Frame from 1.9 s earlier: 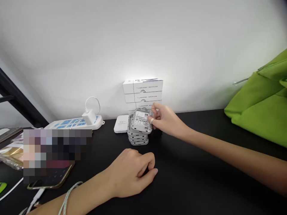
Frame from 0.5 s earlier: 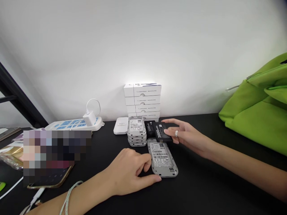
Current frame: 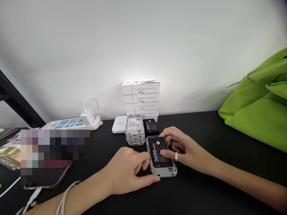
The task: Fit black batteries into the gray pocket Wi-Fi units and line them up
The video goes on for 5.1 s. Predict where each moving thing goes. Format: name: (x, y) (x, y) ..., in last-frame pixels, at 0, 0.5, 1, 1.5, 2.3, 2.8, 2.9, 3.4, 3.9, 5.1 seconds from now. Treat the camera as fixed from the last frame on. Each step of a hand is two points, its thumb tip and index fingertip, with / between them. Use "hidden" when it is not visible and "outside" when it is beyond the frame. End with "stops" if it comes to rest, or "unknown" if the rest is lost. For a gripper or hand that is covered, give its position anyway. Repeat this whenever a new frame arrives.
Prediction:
gray pocket Wi-Fi unit: (161, 156) (163, 160) (171, 139) (169, 129) stops
gray pocket Wi-Fi unit: (135, 124) (135, 124) (135, 124) (135, 124) (144, 132) (164, 162) stops
black 3000mAh battery: (161, 153) (162, 156) (170, 136) (168, 127) stops
black 3000mAh battery: (151, 125) (151, 125) (151, 125) (151, 125) (151, 125) (151, 125) (151, 125) (151, 126) (152, 129) (163, 161)
left hand: (157, 180)/(141, 172) (160, 183)/(141, 172) (161, 185)/(142, 172) (161, 181)/(142, 172) (155, 168)/(137, 172) (162, 191)/(146, 174) (160, 187)/(145, 173) (160, 189)/(143, 176) stops
right hand: (160, 150)/(160, 140) (168, 188)/(152, 142) (174, 157)/(161, 127) (172, 141)/(164, 120) (150, 127)/(156, 125) (169, 157)/(179, 157) (167, 157)/(179, 160) (157, 137)/(151, 120) (153, 138)/(148, 119) (170, 199)/(153, 153)

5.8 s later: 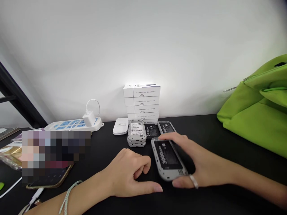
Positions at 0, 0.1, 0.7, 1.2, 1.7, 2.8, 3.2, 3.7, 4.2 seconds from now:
gray pocket Wi-Fi unit: (169, 158) (175, 143) (183, 131) (179, 129) stops
gray pocket Wi-Fi unit: (137, 130) (137, 130) (137, 130) (137, 130) (136, 130) (161, 164) stops
black 3000mAh battery: (168, 155) (174, 140) (182, 129) stops
black 3000mAh battery: (152, 130) (152, 130) (152, 130) (152, 130) (152, 130) (152, 130) (151, 131) (155, 138) (159, 159)
left hand: (164, 191)/(144, 177) (162, 189)/(144, 176) (162, 188)/(144, 177) (149, 169)/(138, 175) (148, 170)/(138, 175) (162, 195)/(138, 174) (161, 198)/(139, 175) (161, 195)/(140, 174) (161, 191)/(139, 174)
right hand: (177, 188)/(160, 140) (181, 164)/(168, 128) (187, 137)/(177, 119) (176, 130)/(175, 123) (140, 145)/(137, 121) (170, 197)/(155, 141) (152, 140)/(150, 127) (157, 153)/(155, 129) (160, 172)/(155, 146)

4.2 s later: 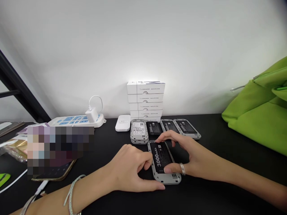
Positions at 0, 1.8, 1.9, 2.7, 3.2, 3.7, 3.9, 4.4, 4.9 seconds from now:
gray pocket Wi-Fi unit: (164, 162) hidden (206, 158) stops
gray pocket Wi-Fi unit: (139, 130) (139, 130) (139, 130) (139, 132) (168, 153) (166, 161) stops
black 3000mAh battery: (163, 157) hidden (206, 156) stops
black 3000mAh battery: (154, 127) (154, 127) (154, 127) (154, 127) (154, 127) (154, 127) (155, 128) (155, 129) (166, 147)
left hand: (164, 189)/(142, 171) (155, 167)/(142, 170) (153, 165)/(141, 170) (149, 164)/(139, 170) (161, 176)/(139, 174) (162, 183)/(140, 175) (163, 185)/(140, 174) (164, 187)/(141, 174) (163, 184)/(140, 173)

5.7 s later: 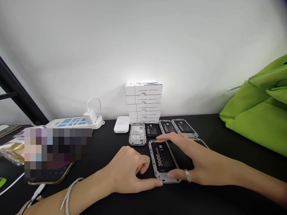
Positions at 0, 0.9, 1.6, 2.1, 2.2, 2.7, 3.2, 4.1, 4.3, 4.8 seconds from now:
gray pocket Wi-Fi unit: (165, 161) (167, 163) (185, 159) stops
gray pocket Wi-Fi unit: (137, 134) (137, 134) (137, 134) (137, 134) (137, 134) (138, 136) (156, 141) (156, 155) stops
black 3000mAh battery: (164, 157) (166, 160) (184, 156) (182, 156) stops
left hand: (161, 183)/(139, 175) (162, 187)/(138, 175) (161, 179)/(139, 173) (161, 177)/(139, 174) (160, 176)/(139, 174) (159, 175)/(138, 175) (161, 173)/(137, 170) (157, 176)/(137, 170) (156, 175)/(137, 171) (154, 178)/(136, 172)
right hand: (170, 176)/(157, 140) (170, 196)/(151, 145) (192, 186)/(168, 154) (168, 168)/(155, 145) (159, 161)/(149, 140) (137, 152)/(132, 122) (158, 161)/(151, 121) (158, 138)/(150, 122) (156, 139)/(149, 121) (159, 139)/(152, 122)

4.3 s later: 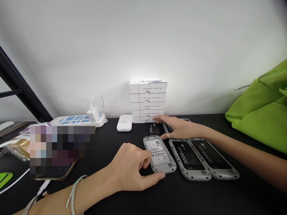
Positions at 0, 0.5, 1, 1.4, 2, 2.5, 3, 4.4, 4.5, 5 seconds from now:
gray pocket Wi-Fi unit: (160, 155) (161, 156) (161, 156) (162, 156) (161, 154) (161, 154) (161, 155) (188, 124) stops
black 3000mAh battery: (157, 128) (157, 129) (159, 132) (160, 147) (161, 151) (160, 151) (160, 152) (187, 123) stops
left hand: (160, 175)/(141, 170) (158, 177)/(140, 171) (158, 174)/(141, 169) (157, 173)/(141, 169) (158, 170)/(141, 169) (155, 158)/(141, 168) (151, 152)/(139, 165) (150, 156)/(140, 164) stops
right hand: (160, 138)/(152, 120) (163, 138)/(156, 121) (167, 143)/(163, 121) (170, 161)/(161, 135) (167, 190)/(154, 152) (169, 180)/(155, 148) (168, 182)/(156, 149) (158, 201)/outside (156, 209)/outside (156, 204)/(170, 213)

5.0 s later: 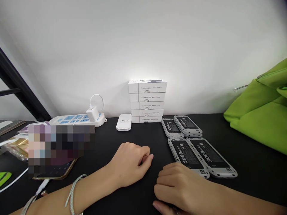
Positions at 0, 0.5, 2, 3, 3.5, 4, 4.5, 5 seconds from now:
gray pocket Wi-Fi unit: (211, 157) (211, 157) (211, 157) (211, 157) (187, 162) (166, 167) (153, 144) (145, 133)
gray pocket Wi-Fi unit: (187, 156) (187, 156) (146, 142) (142, 132) (142, 131) (142, 131) (142, 131) hidden
black 3000mAh battery: (210, 153) (210, 153) (210, 153) (210, 153) (187, 159) (166, 163) (164, 134) (159, 128)
black 3000mAh battery: (187, 154) (187, 154) (163, 129) (156, 128) (156, 128) (156, 128) hidden hidden
left hand: (150, 155)/(140, 163) (149, 155)/(139, 164) (153, 156)/(139, 126) (142, 140)/(138, 125) (171, 191)/(164, 149) (168, 199)/(159, 143) (157, 164)/(142, 131) (147, 144)/(137, 120)

